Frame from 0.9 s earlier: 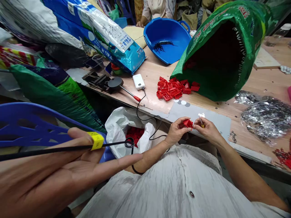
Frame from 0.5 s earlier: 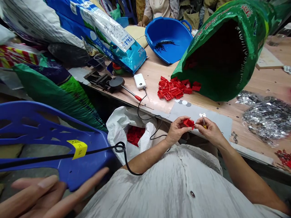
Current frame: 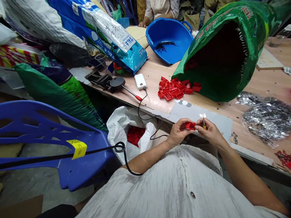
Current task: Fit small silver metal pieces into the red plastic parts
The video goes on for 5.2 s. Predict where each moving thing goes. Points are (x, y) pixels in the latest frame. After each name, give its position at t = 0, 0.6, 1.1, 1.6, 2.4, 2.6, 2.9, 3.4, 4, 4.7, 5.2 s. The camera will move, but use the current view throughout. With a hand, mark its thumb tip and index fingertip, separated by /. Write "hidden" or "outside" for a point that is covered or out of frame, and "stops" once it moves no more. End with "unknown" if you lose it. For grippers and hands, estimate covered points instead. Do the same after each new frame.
red plastic part: (190, 125) (187, 121) (188, 123) (188, 123) (187, 122) (185, 122) (184, 122) (186, 123) (172, 117) (158, 121) (158, 121)
small yellow-handled screwdriver: (204, 125) (201, 124) (196, 127) (193, 127) (196, 121) (193, 120) (193, 120) (194, 122) (187, 121) (166, 121) (167, 120)
left hand: (194, 132)/(191, 123) (190, 127)/(190, 120) (187, 127)/(195, 120) (189, 127)/(194, 122) (184, 117)/(188, 118) (182, 117)/(186, 118) (181, 117)/(186, 119) (185, 119)/(187, 120) (176, 121)/(170, 113) (164, 124)/(160, 117) (164, 124)/(161, 116)
right hand: (195, 126)/(197, 126) (199, 127)/(196, 123) (196, 128)/(193, 127) (195, 127)/(192, 127) (195, 125)/(190, 117) (192, 123)/(188, 118) (191, 124)/(187, 119) (193, 122)/(190, 121) (188, 124)/(184, 119) (166, 121)/(166, 119) (166, 121)/(166, 119)

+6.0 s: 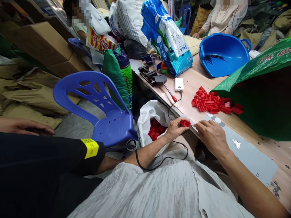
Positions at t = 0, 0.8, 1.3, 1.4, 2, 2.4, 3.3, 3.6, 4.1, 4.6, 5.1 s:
red plastic part: (185, 124) (192, 125) (191, 124) (191, 125) (191, 123) (192, 123) (158, 121) hidden hidden hidden hidden
red plastic part: hidden hidden hidden hidden hidden hidden hidden hidden hidden (194, 102) (216, 136)
small yellow-handled screwdriver: (194, 127) (205, 137) (209, 139) (210, 140) (208, 145) (202, 135) (215, 149) (214, 148) (214, 150) (221, 154) (247, 166)
left hand: (190, 129)/(189, 121) (197, 131)/(196, 122) (195, 128)/(193, 122) (196, 129)/(195, 122) (191, 120)/(188, 119) (189, 119)/(193, 121) (162, 123)/(159, 120) (159, 127)/(158, 116) (193, 119)/(197, 108) (196, 107)/(196, 99) (218, 146)/(216, 131)
right hand: (199, 128)/(195, 127) (206, 139)/(202, 137) (213, 140)/(209, 139) (213, 141)/(208, 140) (211, 146)/(206, 144) (205, 138)/(200, 137) (216, 151)/(212, 148) (216, 152)/(212, 149) (217, 153)/(211, 150) (224, 158)/(217, 155) (247, 170)/(239, 166)

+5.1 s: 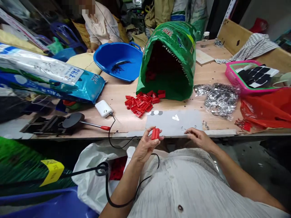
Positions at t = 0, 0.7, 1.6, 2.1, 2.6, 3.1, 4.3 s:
red plastic part: (156, 134) (165, 135) (165, 137) (164, 135) (167, 140) (167, 141) (169, 141)
small yellow-handled screwdriver: (187, 131) (207, 119) (217, 116) (193, 127) (179, 135) (178, 135) (176, 136)
small silver metal piece: hidden hidden (209, 117) (186, 129) (173, 137) (172, 135) hidden
left hand: (160, 141)/(155, 128) (164, 135)/(167, 127) (165, 136)/(166, 129) (170, 138)/(167, 129) (173, 142)/(170, 133) (165, 137)/(172, 133) (168, 137)/(171, 136)
right hand: (188, 135)/(185, 135) (205, 121)/(205, 120) (212, 118)/(212, 116) (189, 131)/(189, 129) (177, 139)/(175, 138) (177, 137)/(174, 137) (176, 138)/(170, 139)

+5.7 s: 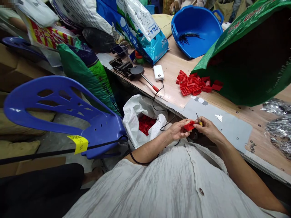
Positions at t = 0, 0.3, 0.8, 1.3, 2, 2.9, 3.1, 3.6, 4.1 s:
red plastic part: (189, 126) (189, 122) (188, 122) (192, 124) (197, 127) (202, 124) (202, 122) (204, 121) (206, 123)
small yellow-handled screwdriver: (200, 121) (200, 118) (196, 118) (202, 120) (207, 124) (228, 120) (226, 119) (219, 125) (216, 129)
left hand: (190, 121)/(193, 122) (192, 125)/(192, 118) (191, 126)/(192, 119) (195, 129)/(196, 121) (199, 132)/(201, 125) (204, 127)/(202, 118) (204, 127)/(202, 119) (207, 124)/(207, 114) (209, 126)/(211, 116)
right hand: (193, 124)/(196, 124) (193, 121)/(196, 122) (193, 121)/(193, 121) (196, 124)/(197, 123) (202, 128)/(200, 125) (224, 121)/(223, 121) (221, 120)/(222, 121) (214, 126)/(212, 126) (211, 130)/(208, 129)

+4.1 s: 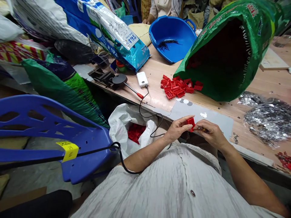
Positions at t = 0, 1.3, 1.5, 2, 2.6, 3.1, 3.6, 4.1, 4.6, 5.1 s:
red plastic part: (191, 124) (187, 120) (188, 120) (185, 124) (189, 125) (187, 126) (183, 127) (137, 127) hidden hidden
small yellow-handled screwdriver: (201, 128) (194, 125) (192, 124) (201, 123) (196, 127) (194, 125) (193, 127) (200, 127) (221, 132) (247, 143)
small silver metal piece: (193, 128) (189, 121) (189, 120) hidden hidden hidden hidden hidden hidden hidden
left hand: (193, 126)/(195, 116) (189, 125)/(194, 119) (190, 124)/(193, 119) (185, 120)/(184, 123) (186, 120)/(189, 122) (185, 121)/(187, 124) (183, 123)/(181, 125) (141, 122)/(139, 123) (170, 101)/(165, 91) unknown
right hand: (196, 130)/(194, 130) (195, 127)/(191, 126) (193, 126)/(190, 126) (198, 128)/(197, 123) (195, 130)/(190, 122) (195, 127)/(190, 125) (187, 128)/(189, 127) (197, 129)/(197, 127) (218, 134)/(217, 132) (243, 141)/(241, 139)

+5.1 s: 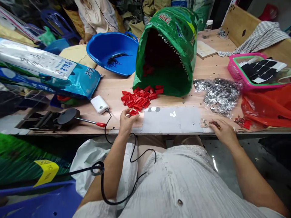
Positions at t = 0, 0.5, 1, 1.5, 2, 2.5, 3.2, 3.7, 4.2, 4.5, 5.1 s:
red plastic part: hidden (152, 128) (159, 129) (160, 133) (161, 138) (158, 138) (163, 141) (164, 142) (156, 135) (155, 134) (155, 132)
small yellow-handled screwdriver: (215, 124) (207, 118) (206, 117) (199, 119) (171, 132) (172, 128) (171, 131) (172, 133) (175, 113) (173, 112) (173, 112)
small silver metal piece: hidden hidden hidden (190, 120) (165, 132) hidden hidden hidden hidden hidden hidden
right hand: (211, 124)/(210, 122) (204, 118)/(202, 117) (204, 118)/(202, 118) (194, 121)/(194, 120) (168, 134)/(165, 135) (169, 131)/(167, 131) (165, 136)/(169, 134) (168, 139)/(169, 136) (174, 115)/(173, 116) stops

